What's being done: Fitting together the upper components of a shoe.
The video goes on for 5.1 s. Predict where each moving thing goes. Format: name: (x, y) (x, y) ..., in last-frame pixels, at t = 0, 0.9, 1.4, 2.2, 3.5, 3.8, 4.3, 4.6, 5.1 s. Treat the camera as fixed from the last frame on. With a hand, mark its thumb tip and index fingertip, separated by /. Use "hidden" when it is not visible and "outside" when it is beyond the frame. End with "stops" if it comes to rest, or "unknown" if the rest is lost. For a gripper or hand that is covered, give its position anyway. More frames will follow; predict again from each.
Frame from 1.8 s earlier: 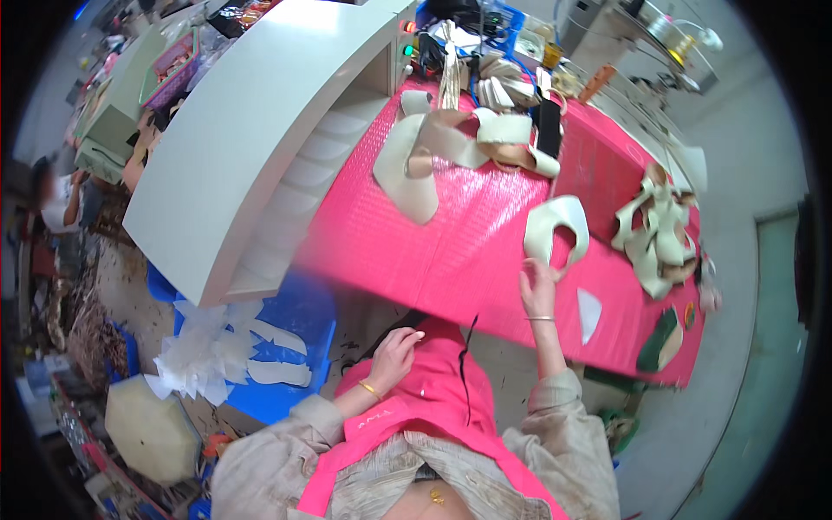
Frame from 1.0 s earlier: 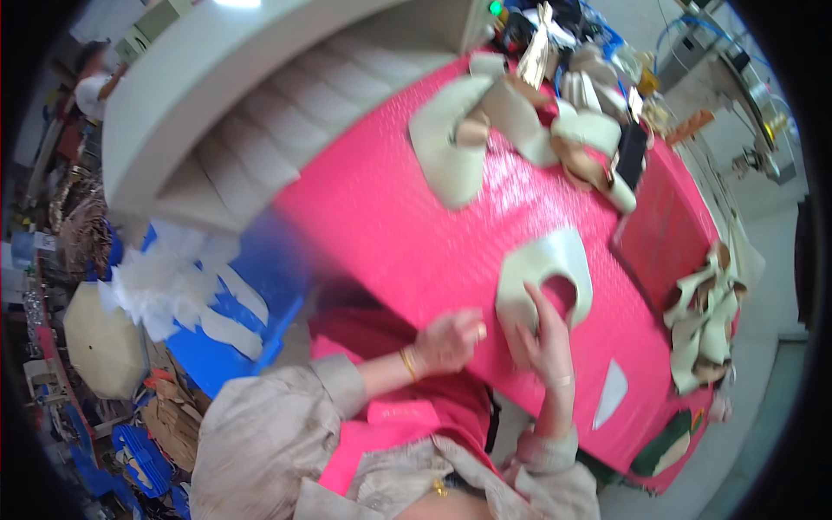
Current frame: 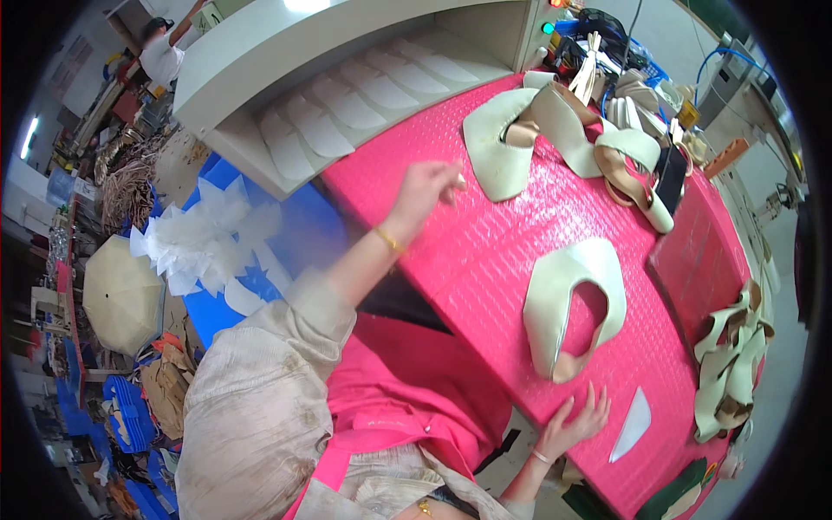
cream and green shoe upper with tan lining: (572, 302) (572, 302) (572, 302) (612, 311) (636, 286) (636, 279) (629, 281) (631, 273) (639, 259)
white toe stiffener sheet: (435, 62) (420, 53) (421, 81) (592, 330) (659, 357) (662, 352) (662, 322) (676, 312) (665, 330)
left hand: (457, 164)/(464, 179) (462, 77)/(457, 73) (429, 35)/(435, 34) (531, 432)/(559, 424) (637, 319)/(625, 357) (645, 343)/(621, 359) (691, 254)/(670, 270) (701, 233)/(678, 271) (601, 333)/(612, 327)
right hand: (582, 400)/(594, 388) (573, 410)/(580, 394) (572, 413)/(575, 400) (615, 274)/(566, 247) (641, 360)/(684, 344) (635, 354)/(685, 334) (624, 347)/(686, 338) (616, 323)/(652, 320) (666, 331)/(682, 326)

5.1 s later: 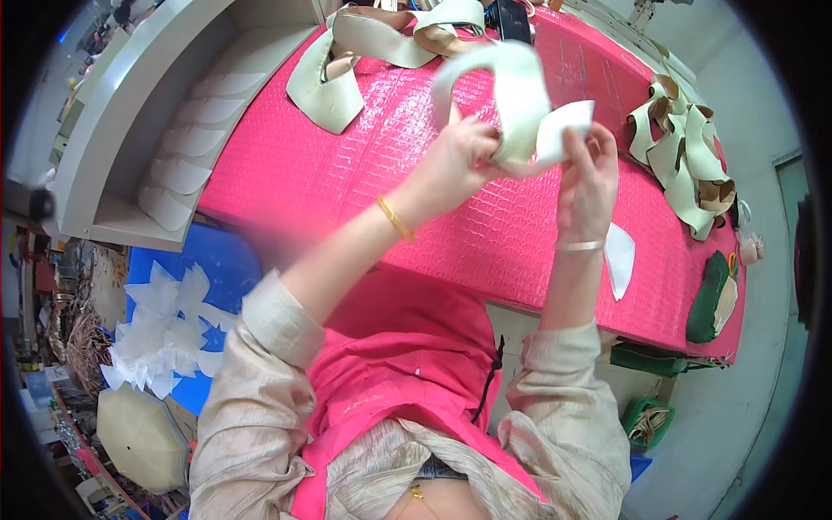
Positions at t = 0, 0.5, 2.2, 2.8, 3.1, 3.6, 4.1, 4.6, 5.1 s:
cream and green shoe upper with tan lining: (507, 97) (479, 158) (478, 144) (464, 125) (481, 144) (472, 153) (457, 117) (490, 168) (477, 131)
white toe stiffener sheet: (562, 130) (503, 181) (471, 167) (443, 127) (472, 133) (485, 155) (443, 105) (459, 81) (466, 124)
left hand: (502, 177)/(508, 164) (473, 234)/(475, 217) (439, 154)/(451, 159) (389, 91)/(419, 110) (448, 158)/(454, 164) (471, 189)/(484, 188) (458, 159)/(385, 132) (407, 122)/(453, 123) (385, 61)/(435, 50)
right hand: (569, 135)/(585, 123) (524, 135)/(532, 125) (513, 141)/(499, 142) (455, 152)/(441, 163) (493, 168)/(468, 163) (545, 138)/(487, 137) (423, 174)/(427, 157) (517, 103)/(493, 119) (541, 143)/(553, 115)

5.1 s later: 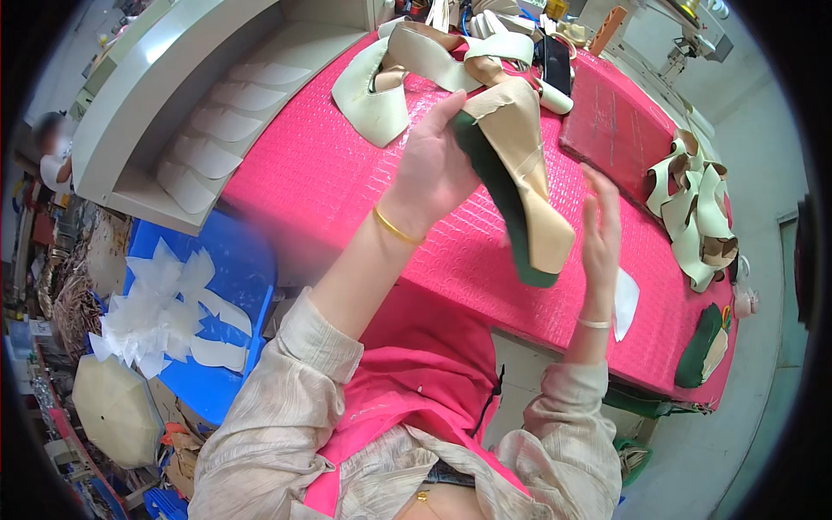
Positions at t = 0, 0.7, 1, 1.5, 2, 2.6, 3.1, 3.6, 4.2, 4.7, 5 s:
cream and green shoe upper with tan lining: (514, 169) (522, 173) (539, 184) (503, 222) (519, 250) (508, 259) (505, 255) (505, 198) (474, 212) (470, 206) (472, 220)
white toe stiffener sheet: (516, 166) (518, 251) (488, 263) hidden hidden hidden hidden (526, 229) hidden hidden hidden
left hand: (455, 93)/(501, 92) (487, 71)/(532, 87) (514, 73)/(538, 108) (493, 244)/(510, 234) (437, 270)/(435, 283) (476, 258)/(492, 235) (512, 302)/(518, 292) (492, 257)/(496, 249) (494, 259)/(482, 250) (483, 256)/(476, 252) (489, 290)/(498, 268)
right hand: (576, 193)/(589, 168) (550, 124)/(557, 114) (623, 136)/(598, 128) (554, 191)/(551, 209) (580, 279)/(583, 257) (531, 265)/(521, 266) (554, 315)/(544, 285) (543, 256)/(538, 244) (525, 260)/(522, 247) stops

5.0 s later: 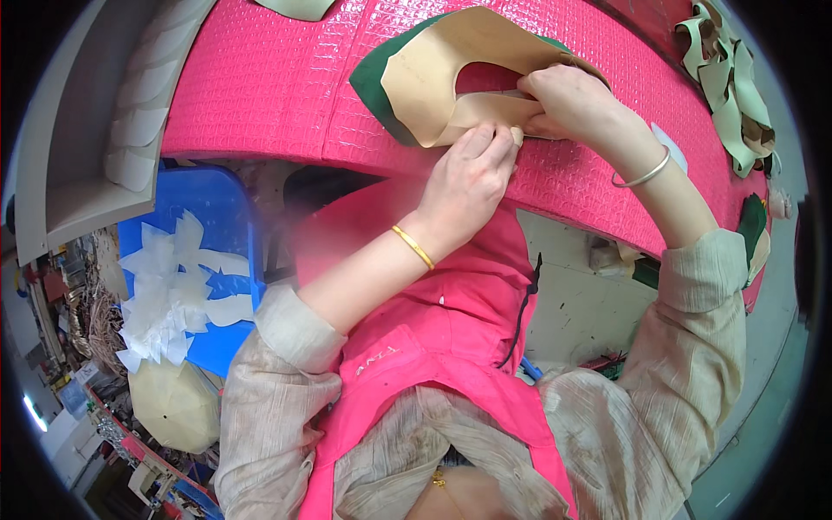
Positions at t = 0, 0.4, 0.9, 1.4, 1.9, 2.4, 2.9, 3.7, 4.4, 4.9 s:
cream and green shoe upper with tan lining: (468, 75) (471, 78) (498, 82) (528, 79) (553, 77) (619, 102) (615, 99) (604, 107) (596, 117) (607, 118)
white toe stiffener sheet: hidden hidden hidden hidden hidden (628, 70) (637, 73) (652, 78) (659, 88) (670, 95)
left hand: (509, 164)/(517, 133) (533, 172)/(539, 145) (552, 176)/(562, 153) (581, 176)/(588, 147) (588, 168)/(599, 141) (575, 174)/(573, 164) (590, 168)/(601, 144) (511, 183)/(509, 169) (522, 183)/(541, 153) (548, 188)/(559, 166)
right hand: (542, 122)/(541, 105) (557, 121)/(552, 108) (578, 121)/(570, 109) (594, 125)/(589, 117) (604, 117)/(591, 97) (620, 140)/(611, 122) (606, 129)/(602, 110) (570, 138)/(572, 129) (567, 136)/(568, 123) (579, 143)/(577, 132)

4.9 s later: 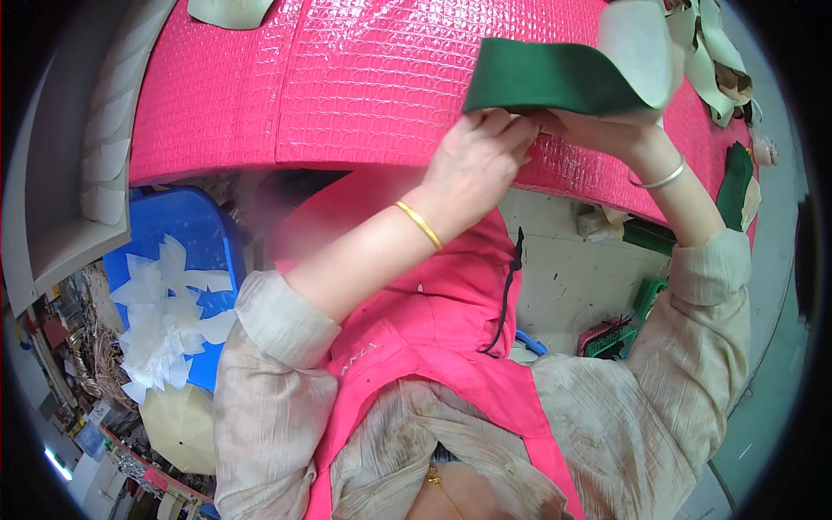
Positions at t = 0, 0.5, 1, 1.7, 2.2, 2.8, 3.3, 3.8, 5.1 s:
cream and green shoe upper with tan lining: (569, 78) (517, 58) (526, 59) (544, 68) (557, 95) (502, 10) (494, 56) (512, 29) (472, 109)
white toe stiffener sheet: (634, 45) (595, 4) hidden hidden (635, 68) hidden hidden hidden (414, 48)
left hand: (515, 159)/(524, 134) (471, 170)/(470, 139) (494, 160)/(493, 126) (535, 158)/(532, 129) (514, 157)/(515, 135) (428, 137)/(428, 125) (494, 163)/(492, 112) (548, 169)/(542, 141) (415, 6)/outside
right hand: (543, 108)/(539, 97) (515, 102)/(507, 84) (521, 98)/(510, 90) (549, 98)/(541, 79) (535, 140)/(522, 117) (497, 117)/(467, 93) (578, 153)/(562, 120) (580, 149)/(576, 138) (524, 57)/(514, 54)

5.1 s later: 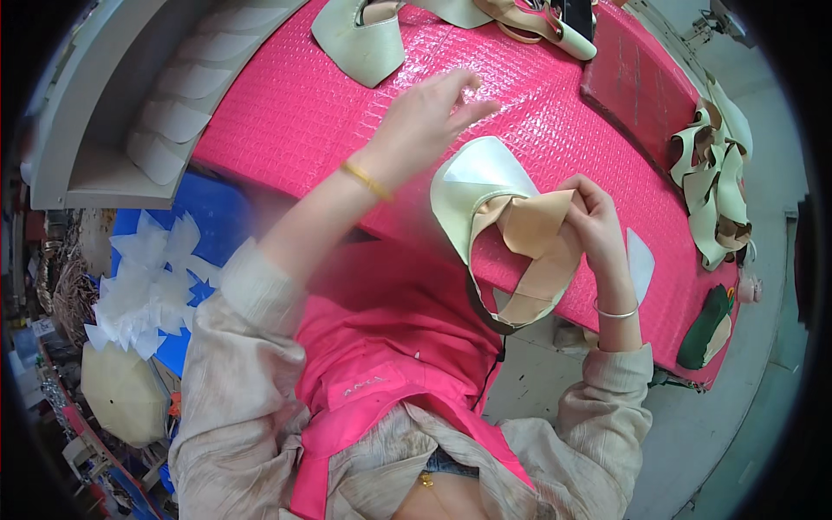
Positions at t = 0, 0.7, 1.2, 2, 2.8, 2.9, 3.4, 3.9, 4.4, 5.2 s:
cream and green shoe upper with tan lining: (510, 231) (488, 237) (508, 223) (504, 235) (511, 243) (511, 242) (509, 243) (513, 241) (525, 242) (526, 250)
white toe stiffener sheet: (484, 168) (497, 164) (459, 176) (543, 154) hidden hidden hidden (514, 162) (520, 161) hidden
left hand: (504, 144)/(476, 111) (466, 181)/(463, 170) (470, 317)/(451, 313) (470, 269)/(473, 244) (483, 244)/(489, 212) (487, 241)/(495, 207) (493, 236)/(500, 203) (503, 228)/(508, 198) (497, 245)/(498, 223) (505, 238)/(514, 214)
right hand: (561, 202)/(555, 198) (541, 208)/(540, 199) (539, 157)/(536, 150) (494, 197)/(489, 186) (502, 182)/(497, 166) (504, 182)/(500, 167) (520, 193)/(524, 179) (531, 191)/(536, 192) (544, 215)/(545, 184) (541, 204)/(545, 194)

